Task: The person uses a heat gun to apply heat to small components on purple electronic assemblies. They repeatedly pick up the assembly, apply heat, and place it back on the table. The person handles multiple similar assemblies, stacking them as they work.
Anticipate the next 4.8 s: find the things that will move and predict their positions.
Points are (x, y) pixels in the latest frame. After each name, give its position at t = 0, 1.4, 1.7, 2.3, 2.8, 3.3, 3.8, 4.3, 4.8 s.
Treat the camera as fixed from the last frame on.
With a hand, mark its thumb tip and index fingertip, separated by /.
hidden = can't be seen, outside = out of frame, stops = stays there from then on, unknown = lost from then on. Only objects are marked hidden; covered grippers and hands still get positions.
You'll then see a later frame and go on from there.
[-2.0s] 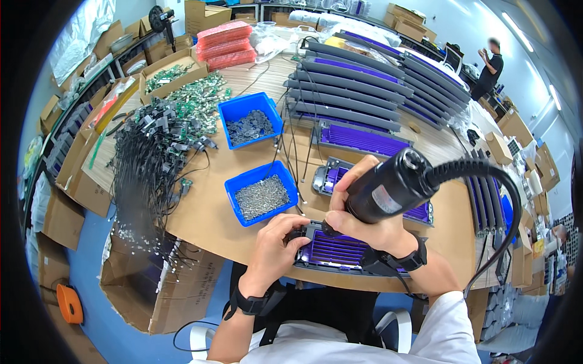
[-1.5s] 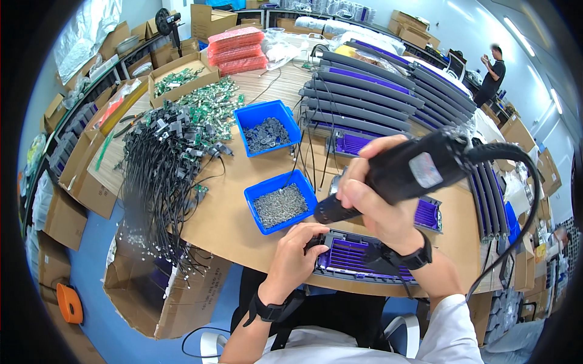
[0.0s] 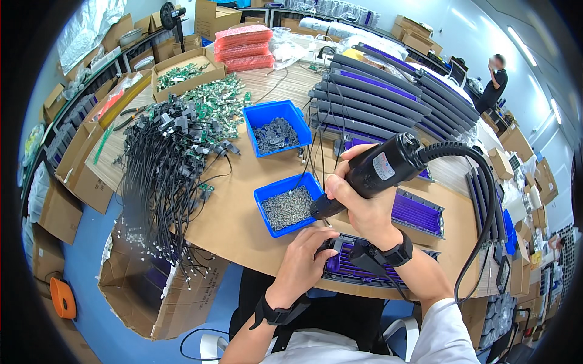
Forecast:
black corded electric screwdriver (heat-gun-like tool): (375, 171) (404, 167) (402, 167) (402, 167) (404, 166) (403, 166) (435, 187) (412, 204) (405, 205)
left hand: (334, 251)/(335, 235) (331, 252)/(319, 212) (332, 253)/(320, 211) (332, 253)/(320, 211) (333, 252)/(319, 213) (333, 253)/(321, 214) (332, 251)/(330, 234) stops
right hand: (328, 180)/(344, 152) (358, 167)/(376, 140) (357, 169)/(373, 141) (357, 168)/(374, 140) (358, 167)/(376, 140) (357, 169)/(373, 142) (377, 198)/(398, 162) (353, 222)/(367, 191) (348, 223)/(362, 194)

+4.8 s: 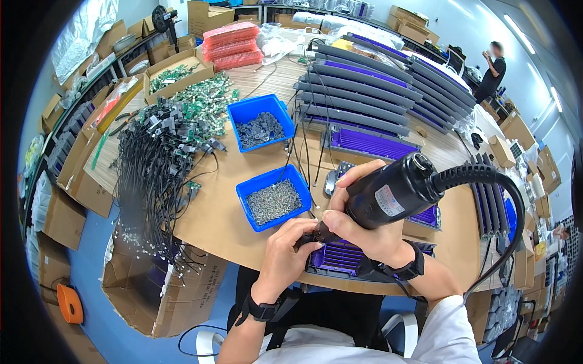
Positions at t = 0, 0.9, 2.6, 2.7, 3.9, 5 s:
black corded electric screwdriver (heat-gun-like tool): (384, 195) (361, 191) (491, 279) (491, 278) (489, 282) (488, 286)
gray and purple grille assembly: (357, 258) (356, 258) (383, 267) (383, 266) (395, 134) (363, 66)
left hand: (320, 245)/(317, 227) (317, 244)/(315, 227) (316, 268)/(332, 261) (314, 268)/(333, 260) (343, 102)/(338, 96) (368, 123)/(369, 101)
right hand: (322, 216)/(336, 184) (311, 223)/(321, 189) (482, 266)/(496, 256) (482, 266)/(496, 257) (478, 271)/(493, 265) (472, 275)/(492, 266)

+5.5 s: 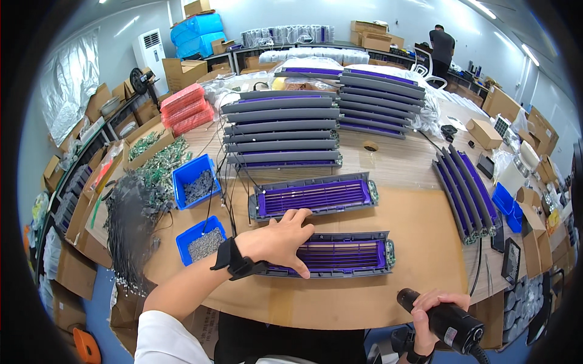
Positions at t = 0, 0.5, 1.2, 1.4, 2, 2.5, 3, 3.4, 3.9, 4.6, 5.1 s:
black corded electric screwdriver (heat-gun-like tool): (444, 319) (454, 301) (437, 232) (349, 267) (318, 288) (321, 290) (273, 278) (239, 262) (246, 258) (253, 261) (257, 255)
gray and purple grille assembly: (328, 255) (311, 282) (253, 301) (253, 301) (253, 301) (253, 301) (253, 301) (264, 305) (273, 299) (275, 298) (279, 296)
gray and purple grille assembly: (314, 197) (308, 229) stops
black cable with small switch module: hidden hidden hidden (161, 220) (99, 192) hidden (226, 291) (241, 281) (246, 277) (244, 280) (249, 280)
left hand: (304, 276)/(305, 233) (275, 276)/(305, 256) (205, 254)/(208, 241) (167, 237)/(165, 236) (100, 205)/(98, 185) unknown
right hand: (416, 310)/(447, 294) (425, 291)/(454, 272) (398, 237)/(412, 203) (346, 273)/(336, 252) (325, 293)/(310, 276) (330, 292)/(311, 277) (283, 290)/(266, 264) (248, 278)/(240, 252) (259, 270)/(248, 247) (264, 276)/(257, 250) (264, 276)/(263, 249)

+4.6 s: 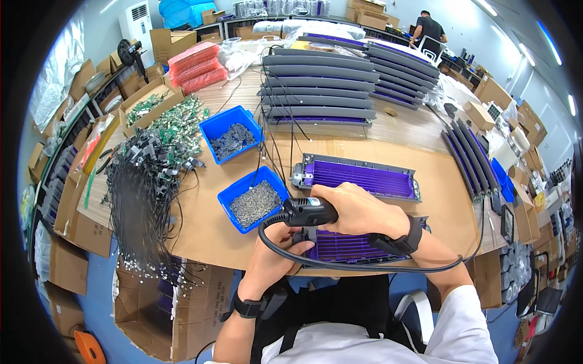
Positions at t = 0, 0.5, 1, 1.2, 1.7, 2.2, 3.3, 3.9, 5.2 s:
black corded electric screwdriver (heat-gun-like tool): (312, 212) (316, 206) (303, 207) (301, 207) (304, 198) (334, 151) (336, 151) (343, 146) (368, 154)
gray and purple grille assembly: (355, 243) (355, 241) (351, 240) (350, 240) (342, 243) (338, 241) stops
black cable with small switch module: (300, 236) (302, 236) (296, 236) (293, 237) (289, 237) stops
left hand: (311, 247)/(302, 229) (306, 241)/(306, 225) (299, 241)/(298, 223) (300, 240)/(300, 222) (298, 242)/(296, 225) (298, 242)/(294, 224) (297, 243)/(290, 221) (298, 243)/(280, 207) (297, 241)/(293, 223)
right hand: (324, 227)/(317, 200) (326, 226)/(321, 199) (319, 226)/(311, 202) (320, 227)/(310, 205) (312, 220)/(306, 193) (281, 171)/(293, 139) (291, 160)/(304, 132) (300, 151)/(315, 121) (308, 181)/(318, 147)

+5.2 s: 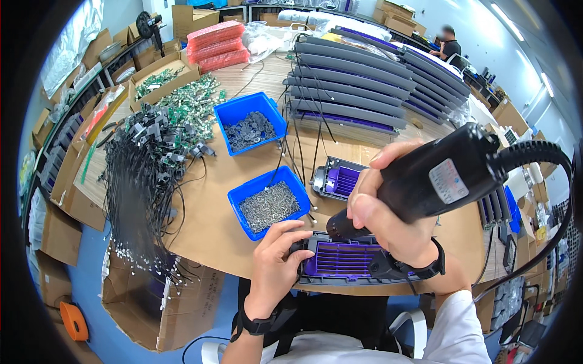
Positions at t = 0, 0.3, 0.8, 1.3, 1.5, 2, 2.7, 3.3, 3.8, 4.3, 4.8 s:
black corded electric screwdriver (heat-gun-like tool): (424, 182) (416, 193) (402, 199) (395, 192) (395, 205) (380, 163) (356, 161) (361, 163) (381, 156) (385, 159) (387, 156)
left hand: (310, 252)/(309, 233) (311, 251)/(309, 233) (313, 252)/(309, 231) (312, 251)/(308, 231) (311, 251)/(310, 231) (312, 250)/(310, 231) (313, 251)/(312, 232) (314, 251)/(312, 232) (312, 251)/(297, 213) stops
right hand: (349, 201)/(366, 162) (343, 214)/(366, 172) (331, 228)/(348, 189) (328, 238)/(345, 203) (326, 238)/(338, 201) (311, 176)/(328, 143) (297, 175)/(312, 143) (301, 175)/(317, 143) (327, 158)/(345, 125) (327, 162)/(346, 127) unknown

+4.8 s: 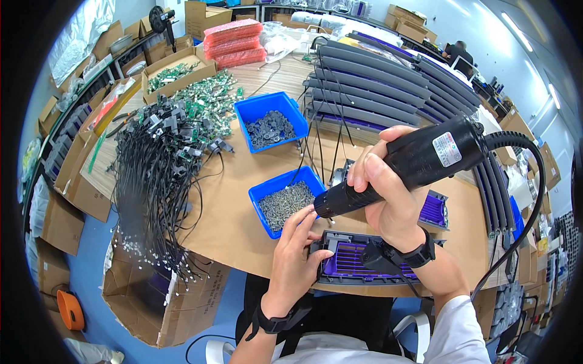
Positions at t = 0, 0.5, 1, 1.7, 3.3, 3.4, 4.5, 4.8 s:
black corded electric screwdriver (heat-gun-like tool): (413, 162) (415, 160) (415, 163) (412, 166) (385, 182) (382, 180) (436, 257) (435, 281)
gray and purple grille assembly: (373, 258) (373, 259) (373, 259) (372, 260) (375, 262) (375, 262) (386, 268) (389, 273)
left hand: (329, 253)/(316, 215) (329, 252)/(317, 215) (329, 254)/(317, 217) (328, 254)/(321, 216) (328, 251)/(324, 234) (329, 251)/(324, 234) (338, 258)/(329, 238) (335, 277)/(340, 264)

